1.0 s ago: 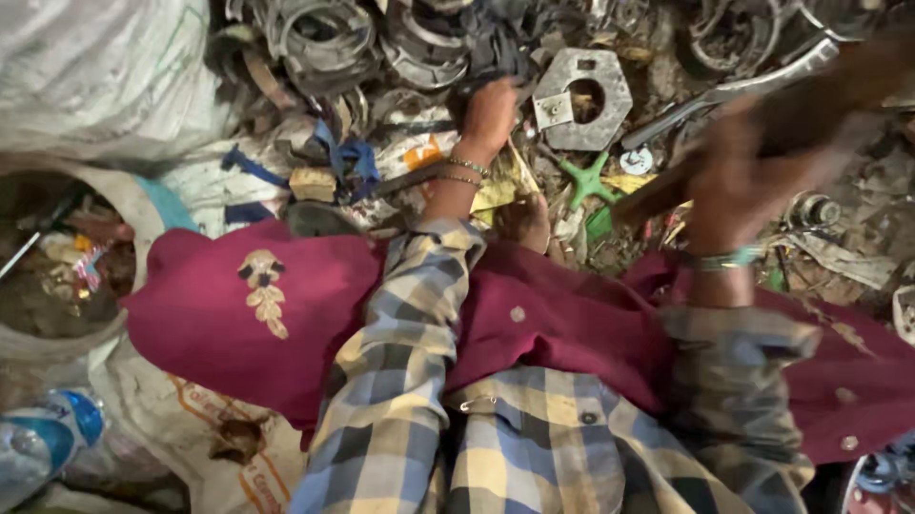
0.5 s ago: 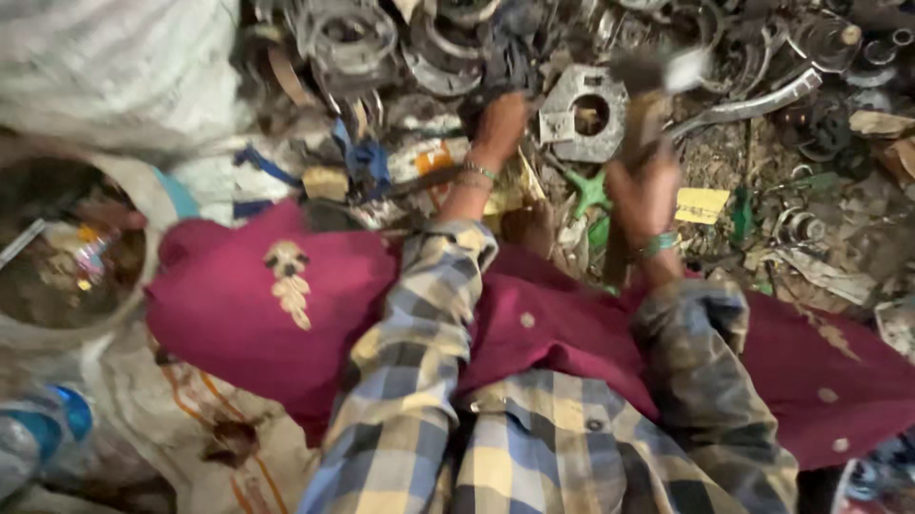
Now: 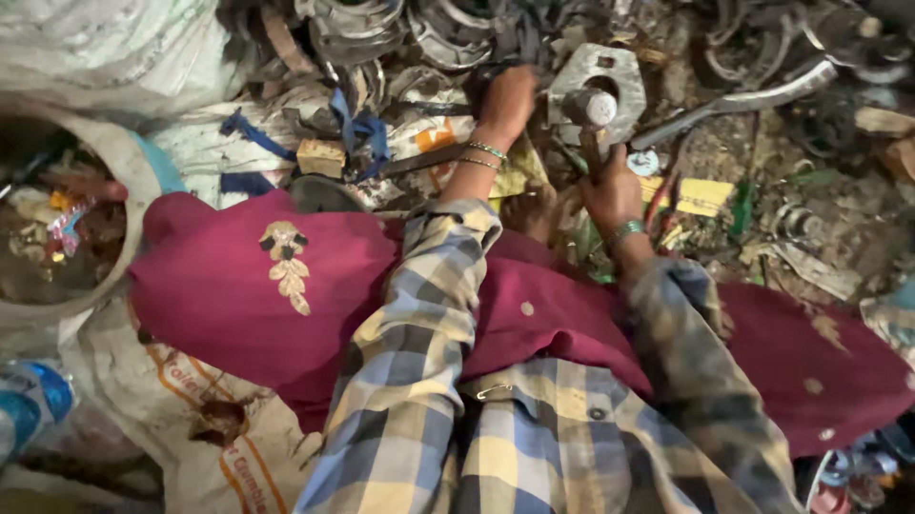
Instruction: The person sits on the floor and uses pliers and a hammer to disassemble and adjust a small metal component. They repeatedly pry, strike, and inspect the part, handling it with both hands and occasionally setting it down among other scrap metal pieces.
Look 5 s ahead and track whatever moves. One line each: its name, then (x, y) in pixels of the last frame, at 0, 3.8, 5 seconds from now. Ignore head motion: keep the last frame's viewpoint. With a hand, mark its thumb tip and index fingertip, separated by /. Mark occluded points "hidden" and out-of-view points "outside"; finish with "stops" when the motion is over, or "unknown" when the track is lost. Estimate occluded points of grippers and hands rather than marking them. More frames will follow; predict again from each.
wooden-handled hammer: (598, 150) (861, 109) (727, 76)
left hand: (544, 71)/(543, 78) (531, 86)/(530, 91) (528, 79)/(526, 75)
right hand: (603, 161)/(635, 133) (848, 105)/(897, 88) (683, 121)/(716, 92)

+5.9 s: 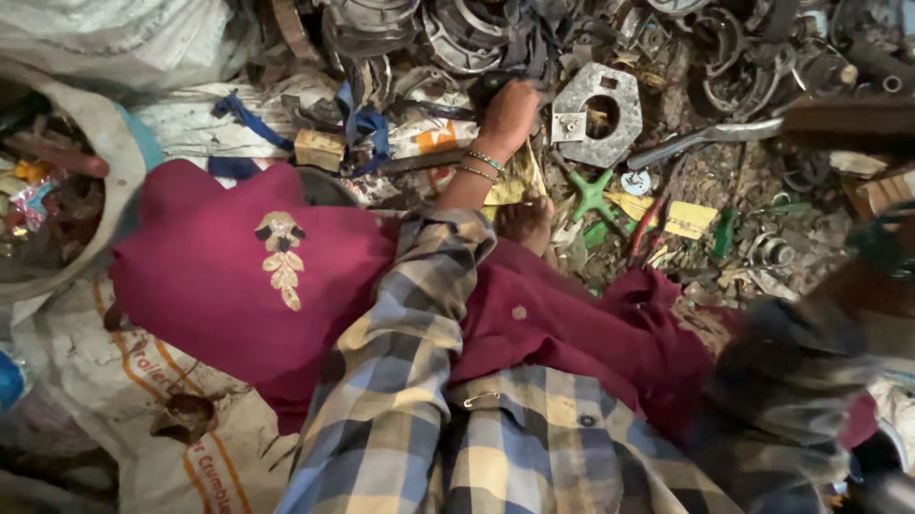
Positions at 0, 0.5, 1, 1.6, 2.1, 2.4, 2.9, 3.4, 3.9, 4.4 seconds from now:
wooden-handled hammer: (621, 155) (641, 158) (643, 183) (620, 171) stops
small square metal bracket: (569, 127) (565, 129) (561, 130) (561, 116) (550, 117) (542, 113) (547, 113) (550, 120) (548, 118) (556, 110)
left hand: (539, 95)/(538, 100) (543, 98)/(549, 92) (545, 103)/(561, 95) (567, 85)/(565, 82) (563, 117)/(546, 94) (534, 101)/(518, 100) (525, 84)/(524, 90) (528, 85)/(528, 94) (547, 89)/(520, 103) (545, 78)/(516, 96)

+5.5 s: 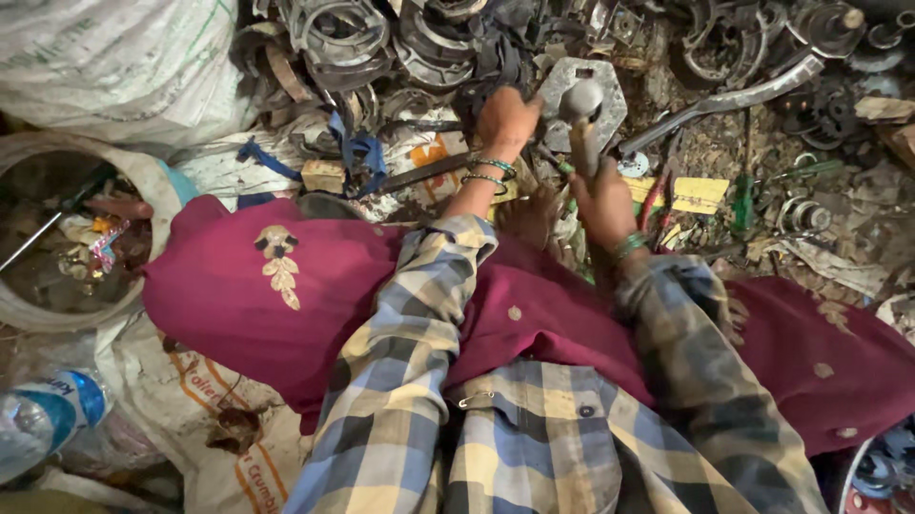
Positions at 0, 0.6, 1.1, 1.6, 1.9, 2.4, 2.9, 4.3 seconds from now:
wooden-handled hammer: (586, 150) (588, 157) (607, 155) (639, 159) (618, 145) (598, 151) (634, 151) (598, 154)
small square metal bracket: hidden hidden (560, 124) (558, 121) (555, 123) (544, 105) (548, 110) (550, 121)
left hand: (550, 93)/(524, 107) (551, 96)/(527, 105) (552, 98)/(524, 107) (547, 94)/(517, 106) (545, 87)/(517, 99) (540, 88)/(516, 94) (535, 107)/(538, 84) (521, 87)/(525, 81)
right hand: (573, 172)/(600, 163) (575, 175)/(605, 163) (589, 172)/(612, 164) (606, 173)/(621, 169) (610, 164)/(624, 156) (595, 167)/(613, 163) (610, 158)/(621, 169) (586, 171)/(603, 166)

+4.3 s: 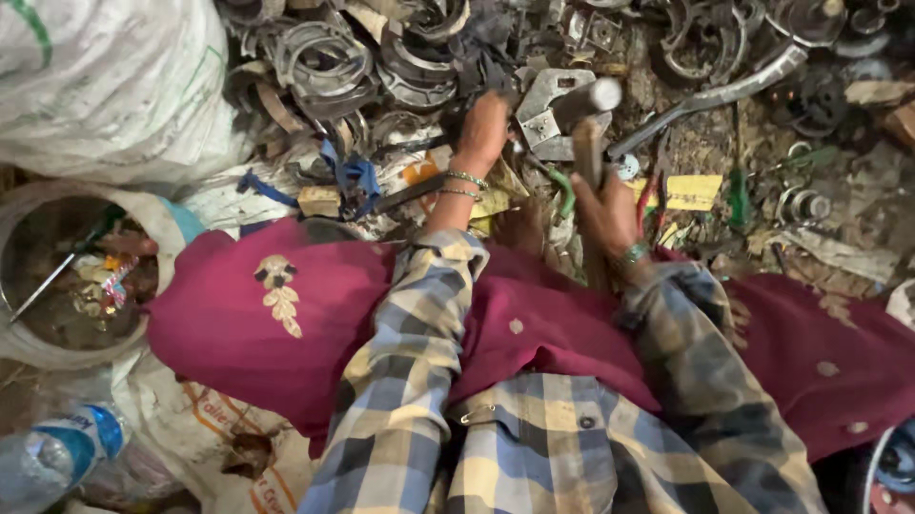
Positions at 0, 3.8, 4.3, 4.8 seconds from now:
wooden-handled hammer: (589, 157) (592, 166) (762, 110) (649, 135)
small square metal bracket: (539, 128) hidden (519, 145) (519, 145)
left hand: (507, 98)/(511, 92) (388, 1)/(386, 9) unknown
right hand: (578, 175)/(595, 168) (596, 172)/(615, 165) (756, 88)/(763, 68) (661, 133)/(648, 159)

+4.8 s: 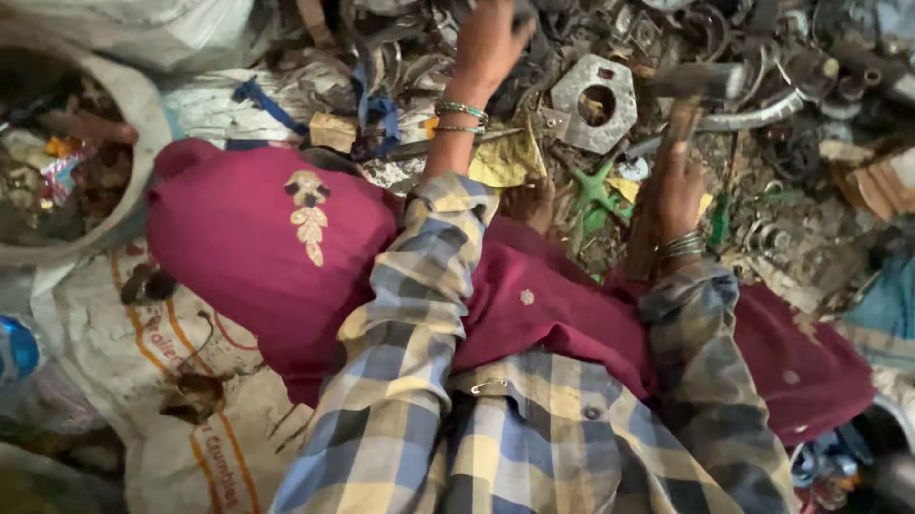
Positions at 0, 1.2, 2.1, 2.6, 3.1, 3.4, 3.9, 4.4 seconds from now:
wooden-handled hammer: (675, 143) (629, 177) stops
small square metal bracket: (553, 123) hidden (628, 73) (599, 108) (572, 110) (578, 115) (585, 139) (587, 90)
left hand: (552, 41)/(537, 32) (537, 101)/(534, 92) (620, 101)/(633, 79) (597, 101)/(587, 94) (564, 100)/(545, 98) (571, 114)/(547, 109) (575, 152)/(595, 111) (595, 97)/(580, 53)
right hand: (677, 145)/(655, 168) (631, 150)/(644, 147) (656, 127)/(651, 120) (661, 154)/(657, 147) (653, 144)/(655, 134) (650, 148)/(654, 136) (641, 145)/(649, 135) (630, 146)/(636, 139)

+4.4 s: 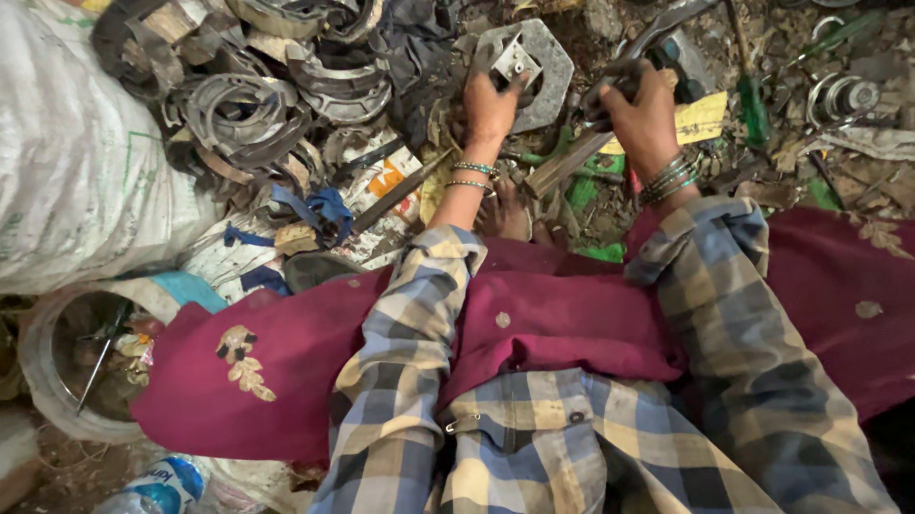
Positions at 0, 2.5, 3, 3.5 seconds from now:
wooden-handled hammer: (586, 147) (766, 35) (614, 66) (639, 64)
right hand: (603, 87)/(608, 73) (669, 61)/outside (594, 112)/(623, 71) (607, 97)/(634, 74)

